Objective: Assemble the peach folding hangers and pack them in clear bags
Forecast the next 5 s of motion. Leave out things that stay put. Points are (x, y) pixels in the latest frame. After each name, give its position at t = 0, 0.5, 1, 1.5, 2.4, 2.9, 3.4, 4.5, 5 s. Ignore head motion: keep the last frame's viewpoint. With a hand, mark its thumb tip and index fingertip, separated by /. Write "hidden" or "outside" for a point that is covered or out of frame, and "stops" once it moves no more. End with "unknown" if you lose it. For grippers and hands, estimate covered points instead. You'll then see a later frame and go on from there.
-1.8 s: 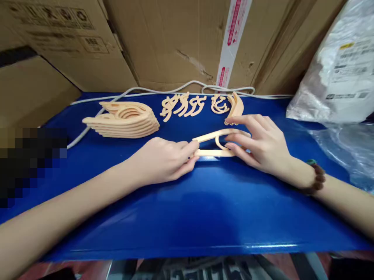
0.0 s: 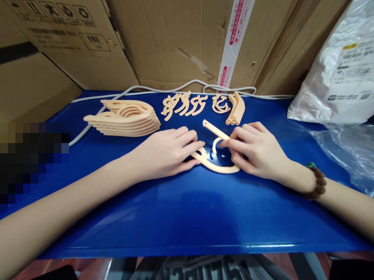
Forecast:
peach folding hanger: (215, 156) (213, 162) (204, 166) (194, 155) (193, 149) (193, 149) (192, 149) (195, 145) (195, 142)
small peach S-shaped clip: (184, 103) (184, 103) (184, 103) (184, 103) (184, 103) (183, 104) (184, 84) (221, 136) (222, 141)
left hand: (200, 157)/(202, 146) (199, 152)/(197, 142) (203, 160)/(203, 147) (195, 146)/(197, 145) (191, 140)/(192, 138) (191, 139)/(192, 141) (191, 138)/(196, 138) (208, 159)/(204, 154) (206, 151)/(201, 154)
right hand: (231, 149)/(222, 146) (227, 160)/(220, 159) (220, 171)/(209, 167) (219, 162)/(216, 156) (202, 103)/(205, 102) (181, 100)/(189, 96) (184, 89)/(191, 94) (222, 140)/(219, 136) (225, 143)/(220, 148)

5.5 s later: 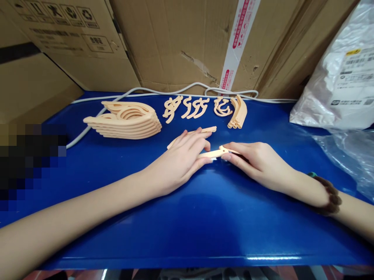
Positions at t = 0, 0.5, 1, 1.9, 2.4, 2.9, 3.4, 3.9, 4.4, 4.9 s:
peach folding hanger: (198, 146) (198, 146) (200, 146) (202, 149) (203, 152) (204, 165) (203, 167) (202, 167) (202, 161) (204, 154)
small peach S-shaped clip: (226, 149) (227, 149) (229, 150) (237, 159) (239, 162) (249, 187) (241, 187) (236, 173) (206, 167) (205, 155)
left hand: (209, 158)/(209, 156) (209, 158)/(207, 158) (210, 157)/(210, 157) (211, 161)/(207, 164) (211, 165)/(208, 166) (204, 154)/(211, 149) (201, 150)/(208, 134) (201, 150)/(205, 135) (202, 149)/(206, 135) (184, 148)/(208, 143)
right hand: (223, 155)/(218, 156) (226, 154)/(221, 152) (226, 155)/(228, 145) (224, 162)/(241, 162) (224, 164)/(241, 162) (230, 203)/(245, 180) (228, 221)/(226, 181) (230, 220)/(230, 171) (228, 184)/(212, 178) (233, 156)/(224, 154)

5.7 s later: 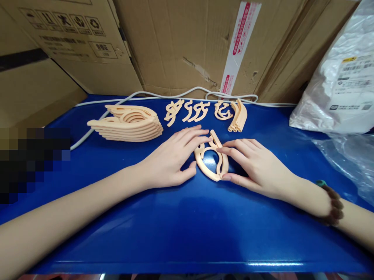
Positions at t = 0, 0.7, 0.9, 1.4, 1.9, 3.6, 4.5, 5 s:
peach folding hanger: (210, 158) (208, 162) (208, 162) (213, 158) (213, 160) (129, 111) stops
small peach S-shaped clip: (220, 163) (218, 155) (217, 155) (222, 150) (222, 151) hidden hidden hidden
left hand: (196, 161)/(211, 141) (210, 184)/(211, 143) (210, 183)/(211, 145) (213, 181)/(215, 142) (213, 183)/(215, 142) (122, 120)/(131, 92) (124, 122)/(131, 90) (124, 121)/(134, 89)
right hand: (222, 178)/(217, 152) (221, 184)/(215, 145) (221, 182)/(216, 145) (229, 158)/(232, 162) (227, 159)/(243, 170) (227, 170)/(220, 159) stops

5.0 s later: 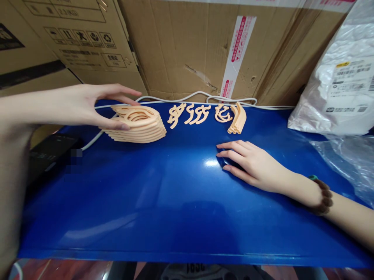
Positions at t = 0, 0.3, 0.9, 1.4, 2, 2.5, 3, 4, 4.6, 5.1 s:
left hand: (131, 124)/(140, 95) (132, 124)/(139, 95) (131, 125)/(139, 97) (131, 124)/(140, 95) (130, 128)/(136, 97) (128, 128)/(133, 95) (127, 130)/(132, 96) (208, 163)/(212, 146) stops
right hand: (225, 168)/(218, 159) (225, 168)/(218, 159) (225, 168)/(218, 159) (226, 168)/(218, 159) (225, 168)/(218, 159) (226, 169)/(218, 159) (225, 168)/(218, 159) (225, 168)/(217, 157) (225, 169)/(218, 159) (232, 143)/(229, 138)

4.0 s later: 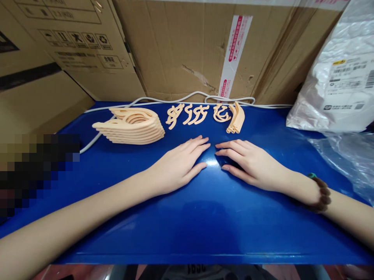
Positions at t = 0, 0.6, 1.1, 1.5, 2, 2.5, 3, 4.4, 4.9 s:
curved peach hanger arm: (240, 115) (240, 115) (240, 115) (241, 117) (245, 117) (258, 125) (256, 126) (226, 174) (223, 165)
curved peach hanger arm: hidden hidden hidden hidden (240, 119) (240, 119) (243, 123) (222, 174) (223, 172)
right hand: (224, 168)/(216, 157) (224, 168)/(217, 158) (231, 143)/(227, 138) (233, 109)/(247, 106) (242, 113)/(243, 110) (252, 116)/(248, 113) (243, 115)/(247, 122) (202, 173)/(209, 157) (231, 113)/(239, 110)

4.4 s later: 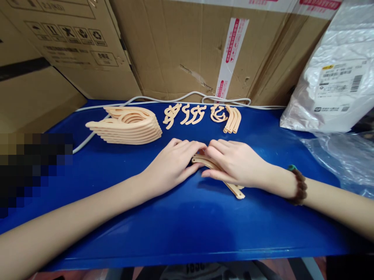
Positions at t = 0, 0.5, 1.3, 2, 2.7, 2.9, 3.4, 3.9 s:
curved peach hanger arm: (225, 173) (222, 165) (222, 165) (217, 158) (215, 156) (215, 157) (218, 161) (219, 161)
curved peach hanger arm: (221, 173) (221, 171) (221, 171) (219, 164) (218, 162) (220, 164) (224, 174) (229, 176)
peach hanger hook: (217, 114) (217, 114) (217, 114) (217, 114) (216, 113) (215, 113) (215, 113) (207, 125)
left hand: (203, 162)/(205, 153) (205, 164)/(202, 160) (205, 164)/(202, 160) (201, 163)/(201, 159) (202, 161)/(199, 161) (203, 162)/(199, 163) (207, 167)/(202, 167) (207, 166)/(203, 165)
right hand: (201, 172)/(207, 156) (228, 113)/(236, 110) (242, 114)/(245, 112) (228, 111)/(231, 107) (213, 106)/(215, 110) (211, 106)/(216, 109) (211, 104)/(213, 110) (200, 139)/(205, 138)

